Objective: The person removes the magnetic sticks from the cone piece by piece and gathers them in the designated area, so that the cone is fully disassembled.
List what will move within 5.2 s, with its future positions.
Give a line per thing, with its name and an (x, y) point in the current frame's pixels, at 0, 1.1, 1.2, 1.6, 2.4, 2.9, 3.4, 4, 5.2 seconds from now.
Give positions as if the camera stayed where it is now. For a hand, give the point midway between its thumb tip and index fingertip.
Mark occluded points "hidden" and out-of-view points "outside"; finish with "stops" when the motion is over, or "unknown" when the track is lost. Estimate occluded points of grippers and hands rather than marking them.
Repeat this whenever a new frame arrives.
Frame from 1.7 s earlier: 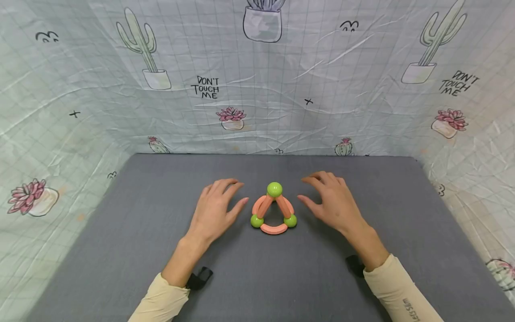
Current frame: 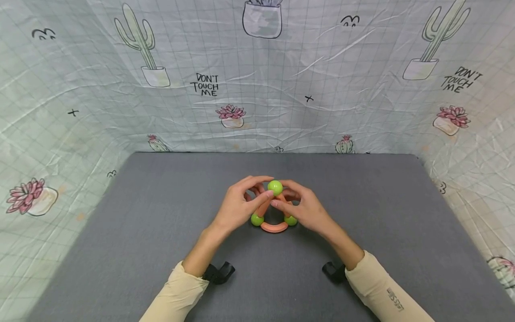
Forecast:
green magnetic ball: (275, 188) (275, 188) (274, 188) (274, 188) (263, 184) (250, 181) (238, 179) (223, 178) (207, 181)
left hand: (272, 187) (277, 191) (277, 191) (276, 191) (264, 184) (252, 180) (239, 179) (223, 179) (205, 182)

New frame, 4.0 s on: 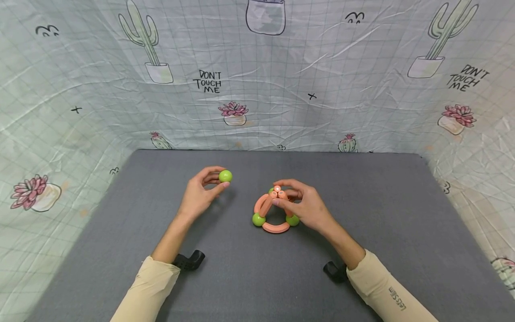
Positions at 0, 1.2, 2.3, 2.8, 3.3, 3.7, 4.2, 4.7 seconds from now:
green magnetic ball: (225, 176) (209, 179) stops
left hand: (225, 177) (207, 179) (203, 182) (206, 180) (226, 185) (248, 192) (265, 201) (268, 202)

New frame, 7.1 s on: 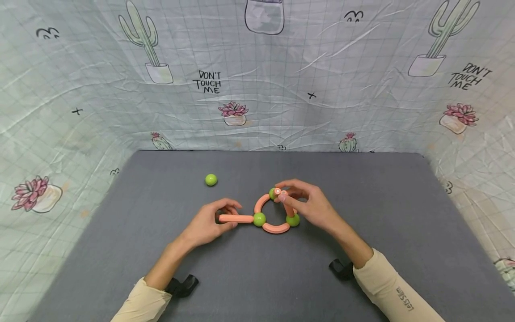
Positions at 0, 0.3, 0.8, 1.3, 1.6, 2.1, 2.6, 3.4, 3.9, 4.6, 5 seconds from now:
straight pink magnetic stick: (278, 191) (278, 191) (278, 191) (278, 191) (278, 191) (278, 191) (278, 191) (279, 192) (278, 195) (277, 205) (278, 209)
left hand: (238, 217) (238, 219) (237, 220) (239, 215) (246, 204) (263, 193) (270, 188) (277, 192) (277, 194) (276, 207) (277, 214)
right hand: (276, 194) (277, 194) (277, 194) (277, 194) (277, 193) (278, 194) (279, 195) (282, 195) (285, 197) (291, 197) (292, 198)

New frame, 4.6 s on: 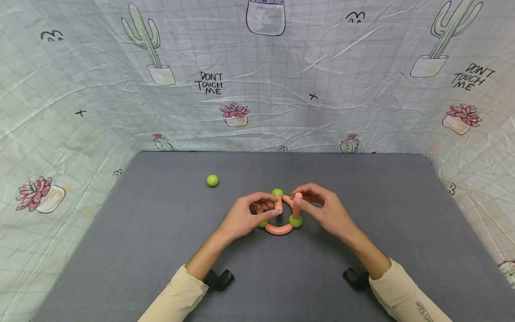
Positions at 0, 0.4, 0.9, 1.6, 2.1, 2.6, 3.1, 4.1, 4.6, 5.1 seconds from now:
straight pink magnetic stick: (297, 207) (298, 207) (299, 206) (302, 205) (306, 207) (311, 212) (313, 216) (312, 224) stops
left hand: (277, 208) (278, 215) (279, 221) (275, 218) stops
right hand: (292, 198) (294, 199) (296, 198) (302, 201) (308, 205) (314, 213) (316, 220) (319, 227) (316, 222) (305, 210)

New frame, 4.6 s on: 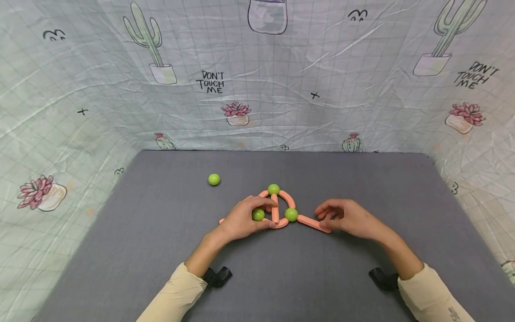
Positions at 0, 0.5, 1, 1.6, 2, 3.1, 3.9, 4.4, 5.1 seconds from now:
straight pink magnetic stick: (275, 209) (275, 209) (275, 209) (274, 208) (275, 209) (274, 208) (266, 203) (256, 193) (254, 192)
left hand: (274, 217) (275, 218) (276, 219) (276, 219) (276, 218) (277, 218) (269, 209) (256, 194) (253, 192)
right hand: (318, 221) (306, 210) (299, 203) (286, 199) (282, 197) (272, 192) stops

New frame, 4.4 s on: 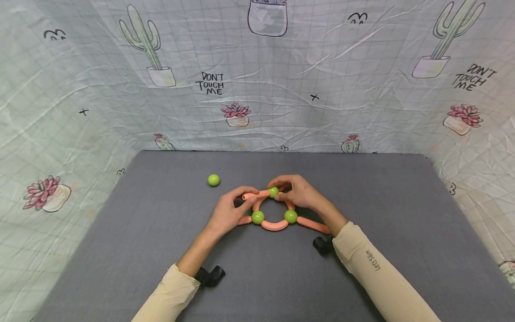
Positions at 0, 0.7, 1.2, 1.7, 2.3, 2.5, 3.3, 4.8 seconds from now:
straight pink magnetic stick: (256, 195) (254, 193) (253, 192) (247, 189) (236, 188) (231, 188) (217, 189) (209, 193)
left hand: (256, 196) (253, 193) (250, 192) (242, 188) (232, 188) (227, 187) (211, 187) (202, 193)

